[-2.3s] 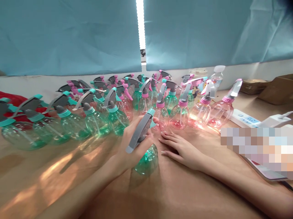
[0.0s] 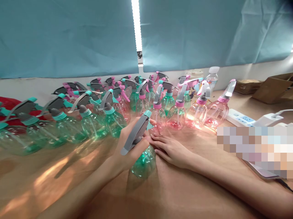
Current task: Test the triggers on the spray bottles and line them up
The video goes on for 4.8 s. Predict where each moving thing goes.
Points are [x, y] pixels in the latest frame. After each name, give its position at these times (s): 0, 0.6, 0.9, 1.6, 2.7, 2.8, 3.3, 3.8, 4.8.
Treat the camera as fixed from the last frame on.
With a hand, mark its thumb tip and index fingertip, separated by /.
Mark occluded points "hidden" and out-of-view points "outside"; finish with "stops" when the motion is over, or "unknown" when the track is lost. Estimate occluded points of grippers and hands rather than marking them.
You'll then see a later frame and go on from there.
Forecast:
left hand: [148, 139]/[155, 126] [150, 137]/[153, 127] [149, 138]/[155, 123] [149, 137]/[155, 123] [146, 137]/[148, 135] [145, 137]/[148, 134] [148, 135]/[153, 120] [150, 136]/[152, 118] [150, 140]/[155, 124]

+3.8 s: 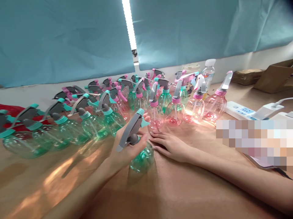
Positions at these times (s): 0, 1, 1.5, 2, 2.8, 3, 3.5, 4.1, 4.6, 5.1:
green spray bottle: [139, 148] [136, 148] [135, 148] [136, 145] [136, 144] [137, 145] [134, 145] [133, 147] [134, 154] [121, 170]
left hand: [146, 134]/[147, 116] [146, 138]/[150, 122] [143, 135]/[144, 134] [144, 135]/[148, 124] [144, 135]/[148, 118] [144, 134]/[147, 118] [145, 134]/[148, 118] [144, 136]/[147, 129] [145, 132]/[146, 127] [148, 141]/[142, 116]
right hand: [154, 148]/[148, 140] [154, 148]/[148, 140] [154, 148]/[148, 141] [154, 148]/[149, 140] [154, 148]/[148, 140] [154, 148]/[148, 140] [154, 149]/[148, 140] [154, 148]/[148, 141] [156, 150]/[151, 136] [135, 165]/[136, 141]

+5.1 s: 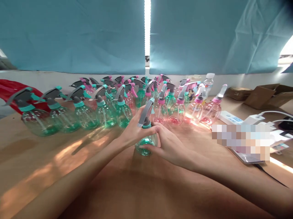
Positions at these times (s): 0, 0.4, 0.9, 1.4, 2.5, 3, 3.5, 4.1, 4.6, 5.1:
green spray bottle: [146, 131] [141, 118] [141, 110] [140, 109] [142, 105] stops
pink spray bottle: [161, 107] [161, 107] [161, 107] [161, 107] [161, 110] [163, 135] [153, 133] [149, 132] stops
left hand: [157, 127]/[153, 107] [131, 139]/[131, 129] [132, 143]/[136, 137] [133, 142]/[136, 136] [152, 135]/[154, 132] [170, 121]/[166, 108] [156, 120]/[161, 112] [153, 121]/[158, 119] [154, 121]/[158, 118] [155, 125]/[160, 108]
right hand: [143, 145]/[146, 127] [143, 128]/[144, 115] [141, 118]/[145, 111] [143, 120]/[144, 104] [155, 115]/[162, 109] [156, 149]/[159, 132] [159, 136]/[154, 134] stops

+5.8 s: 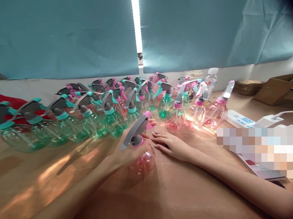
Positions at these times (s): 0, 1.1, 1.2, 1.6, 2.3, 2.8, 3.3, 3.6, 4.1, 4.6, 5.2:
left hand: [150, 142]/[156, 119] [148, 141]/[150, 133] [148, 141]/[151, 133] [152, 141]/[159, 122] [152, 141]/[160, 127] [150, 140]/[157, 123] [150, 141]/[155, 120] [149, 141]/[154, 122] [149, 141]/[151, 134] [149, 141]/[155, 116] [150, 142]/[158, 121]

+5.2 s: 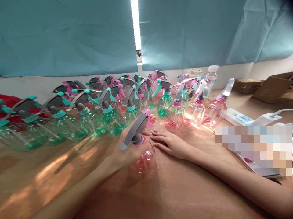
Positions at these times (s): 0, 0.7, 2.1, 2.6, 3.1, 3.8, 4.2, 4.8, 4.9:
left hand: [148, 141]/[157, 119] [149, 140]/[154, 116] [149, 142]/[155, 121] [149, 141]/[155, 123] [148, 140]/[155, 124] [150, 141]/[158, 119] [147, 140]/[151, 133] unknown

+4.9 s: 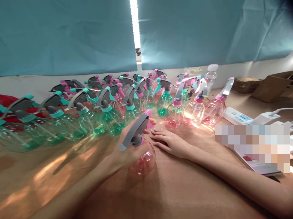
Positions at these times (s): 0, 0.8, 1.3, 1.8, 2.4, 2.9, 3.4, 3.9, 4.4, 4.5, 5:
pink spray bottle: [141, 148] [141, 148] [141, 148] [141, 148] [150, 151] [156, 146] [157, 117] [152, 111] stops
left hand: [147, 141]/[154, 127] [149, 141]/[155, 127] [150, 139]/[154, 124] [149, 138]/[152, 120] [162, 136]/[151, 112] [153, 149]/[148, 123] [144, 155]/[149, 148] [144, 155]/[149, 149] [144, 155]/[149, 149] [144, 154]/[149, 149] [152, 147]/[153, 143]
right hand: [155, 144]/[149, 140] [155, 145]/[149, 140] [156, 144]/[150, 140] [163, 149]/[150, 142] [149, 179]/[149, 143] [154, 164]/[156, 133] [155, 129]/[159, 111] [152, 121]/[155, 99] [155, 125]/[158, 103] [163, 127]/[165, 107] [173, 113]/[179, 99]

